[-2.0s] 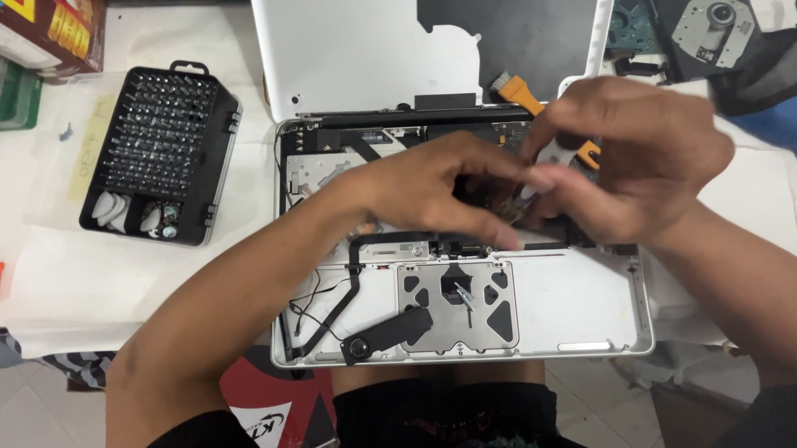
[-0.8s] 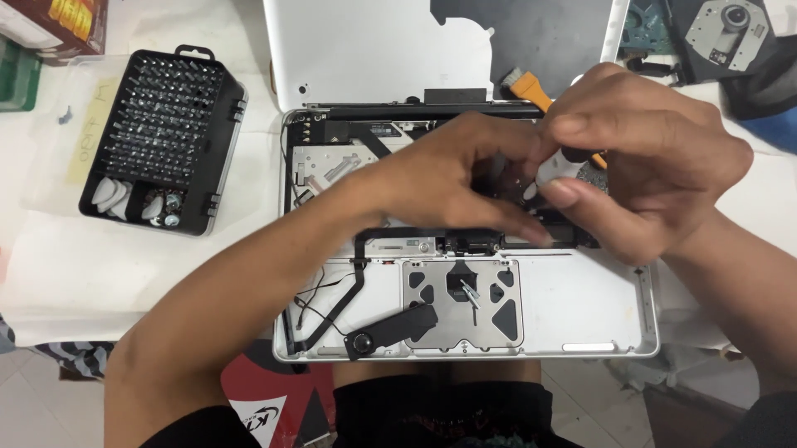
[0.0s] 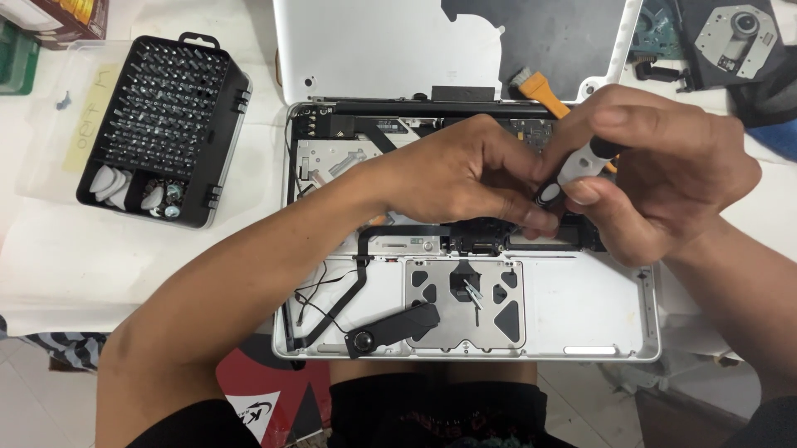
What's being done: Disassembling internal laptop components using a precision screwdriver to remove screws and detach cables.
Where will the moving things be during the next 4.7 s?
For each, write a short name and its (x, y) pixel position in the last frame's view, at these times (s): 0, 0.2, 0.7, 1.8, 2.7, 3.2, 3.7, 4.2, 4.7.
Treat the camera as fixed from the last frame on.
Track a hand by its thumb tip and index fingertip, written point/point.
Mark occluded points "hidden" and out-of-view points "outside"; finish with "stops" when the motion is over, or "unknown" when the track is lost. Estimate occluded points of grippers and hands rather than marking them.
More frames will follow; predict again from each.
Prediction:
black and white precision screwdriver: (560, 184) (562, 186) (562, 191) (565, 198) (567, 209) (584, 175) (568, 217) (563, 201) (566, 186)
left hand: (549, 229)/(537, 231) (549, 232)/(550, 233) (551, 236)/(539, 239) (543, 243)/(544, 243) (532, 254)/(548, 242) (542, 236)/(565, 223) (548, 264)/(514, 219) (557, 252)/(547, 225) (557, 237)/(546, 229)
right hand: (581, 178)/(604, 116) (586, 180)/(606, 121) (589, 190)/(608, 126) (576, 199)/(615, 143) (544, 222)/(582, 181) (551, 194)/(623, 137) (561, 217)/(576, 180) (570, 217)/(594, 149) (575, 186)/(604, 134)

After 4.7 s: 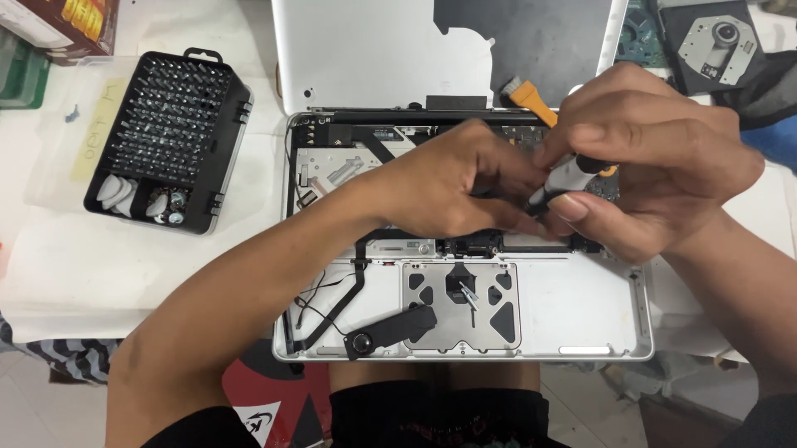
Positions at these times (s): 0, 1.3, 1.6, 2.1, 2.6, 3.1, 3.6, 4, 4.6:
left hand: (544, 238)/(534, 230) (515, 250)/(559, 234) (528, 267)/(511, 222) (521, 261)/(493, 226) (531, 260)/(505, 221) (521, 254)/(504, 235) (532, 249)/(544, 226) (539, 256)/(509, 215) (522, 255)/(507, 235)

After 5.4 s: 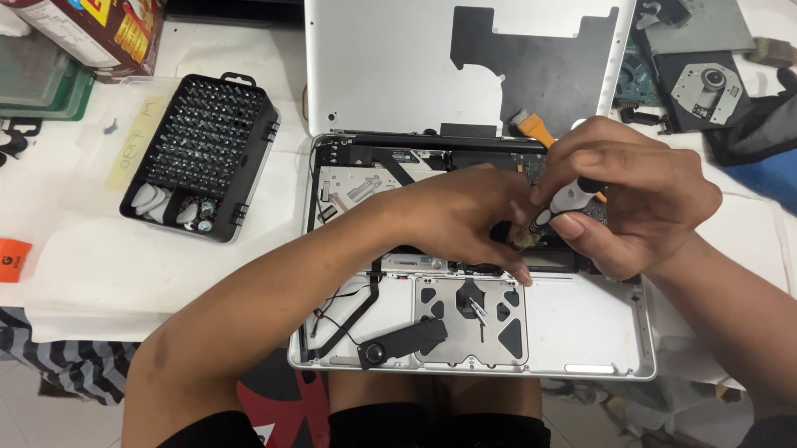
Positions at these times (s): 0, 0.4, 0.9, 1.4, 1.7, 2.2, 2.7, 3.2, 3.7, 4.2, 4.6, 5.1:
left hand: (529, 280)/(504, 250) (527, 272)/(513, 259) (524, 273)/(518, 260) (523, 265)/(530, 251) (518, 279)/(519, 249) (526, 278)/(518, 252) (533, 281)/(499, 248) (521, 271)/(503, 259) (521, 279)/(500, 246) (529, 276)/(519, 247) (527, 277)/(511, 254) (530, 284)/(504, 244)
right hand: (564, 215)/(584, 161) (564, 214)/(586, 164) (564, 216)/(583, 164) (565, 217)/(582, 160) (561, 212)/(578, 156) (557, 221)/(576, 168) (554, 230)/(572, 183) (559, 226)/(575, 177) (561, 223)/(579, 172) (557, 223)/(576, 173) stops

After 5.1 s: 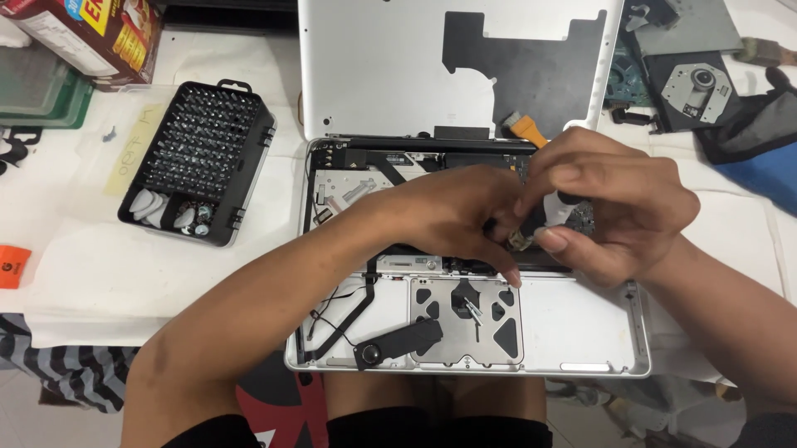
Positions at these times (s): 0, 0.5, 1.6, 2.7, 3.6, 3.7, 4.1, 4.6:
black and white precision screwdriver: (543, 217) (542, 214) (546, 214) (550, 206) (550, 190) stops
left hand: (523, 284)/(497, 245) (525, 282)/(502, 248) (520, 268)/(519, 256) (516, 275)/(512, 255) (529, 269)/(502, 259) stops
right hand: (543, 226)/(558, 176) (542, 223)/(557, 173) (544, 224)/(561, 172) (537, 212)/(552, 157) (553, 186)/(566, 129) (551, 185)/(564, 128) (547, 183)/(562, 125) (551, 182)/(568, 120)

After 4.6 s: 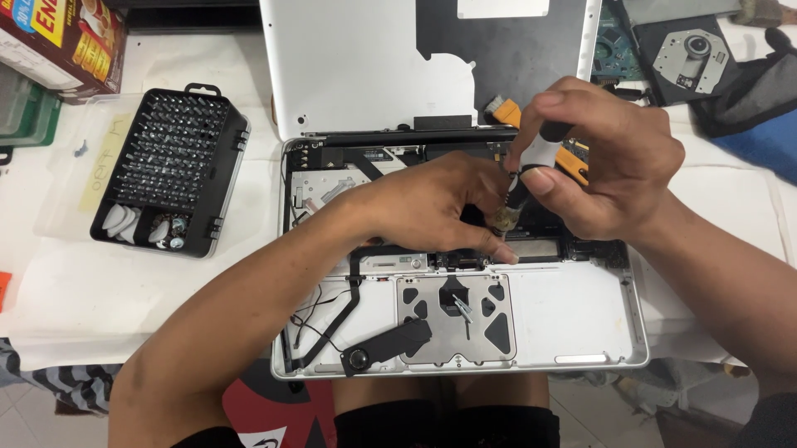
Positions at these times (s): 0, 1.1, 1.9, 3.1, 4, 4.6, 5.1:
black and white precision screwdriver: (528, 173) (530, 145) (526, 151) (526, 161) (564, 145) (545, 172) (544, 180)
left hand: (514, 259)/(490, 244) (492, 242)/(511, 225) (493, 241)/(502, 228) (497, 247)/(496, 223) (493, 244)/(493, 242) (493, 227)/(490, 238) (484, 227)/(488, 241)
right hand: (529, 169)/(540, 102) (535, 111)/(560, 44) (533, 121)/(553, 56) (526, 141)/(548, 78) (582, 104)/(625, 35) (553, 152)/(590, 85) (552, 166)/(593, 102)

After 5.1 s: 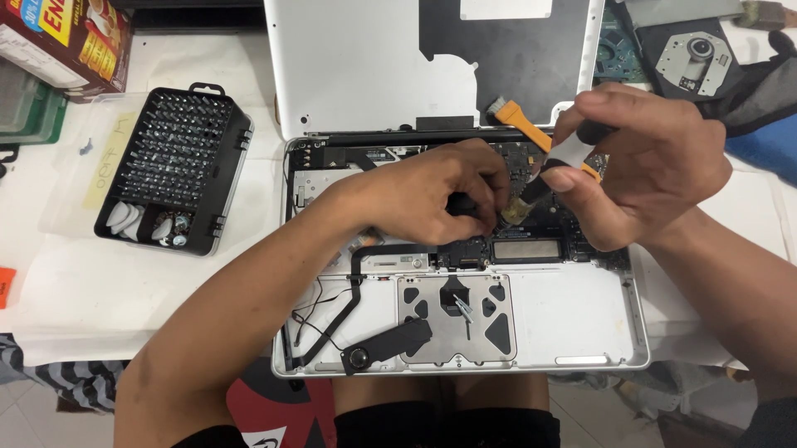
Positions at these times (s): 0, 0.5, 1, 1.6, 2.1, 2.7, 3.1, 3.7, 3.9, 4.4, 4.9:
black and white precision screwdriver: (545, 180) (542, 189) (538, 202) (530, 212) (528, 206) (523, 208) (530, 203) (526, 202) (538, 201) (535, 193) (531, 204)
left hand: (485, 227)/(489, 241) (481, 226)/(487, 242) (484, 232)/(486, 240) (481, 239)/(484, 243) (492, 258)/(487, 243) (498, 251)/(489, 242) stops
right hand: (553, 166)/(595, 103) (553, 173)/(590, 115) (544, 208)/(580, 151) (531, 223)/(553, 181) (507, 226)/(541, 171) (516, 216)/(536, 172) (506, 214)/(547, 167) (523, 201)/(534, 158) (504, 208)/(558, 161) (513, 198)/(556, 145) (527, 203)/(542, 162)

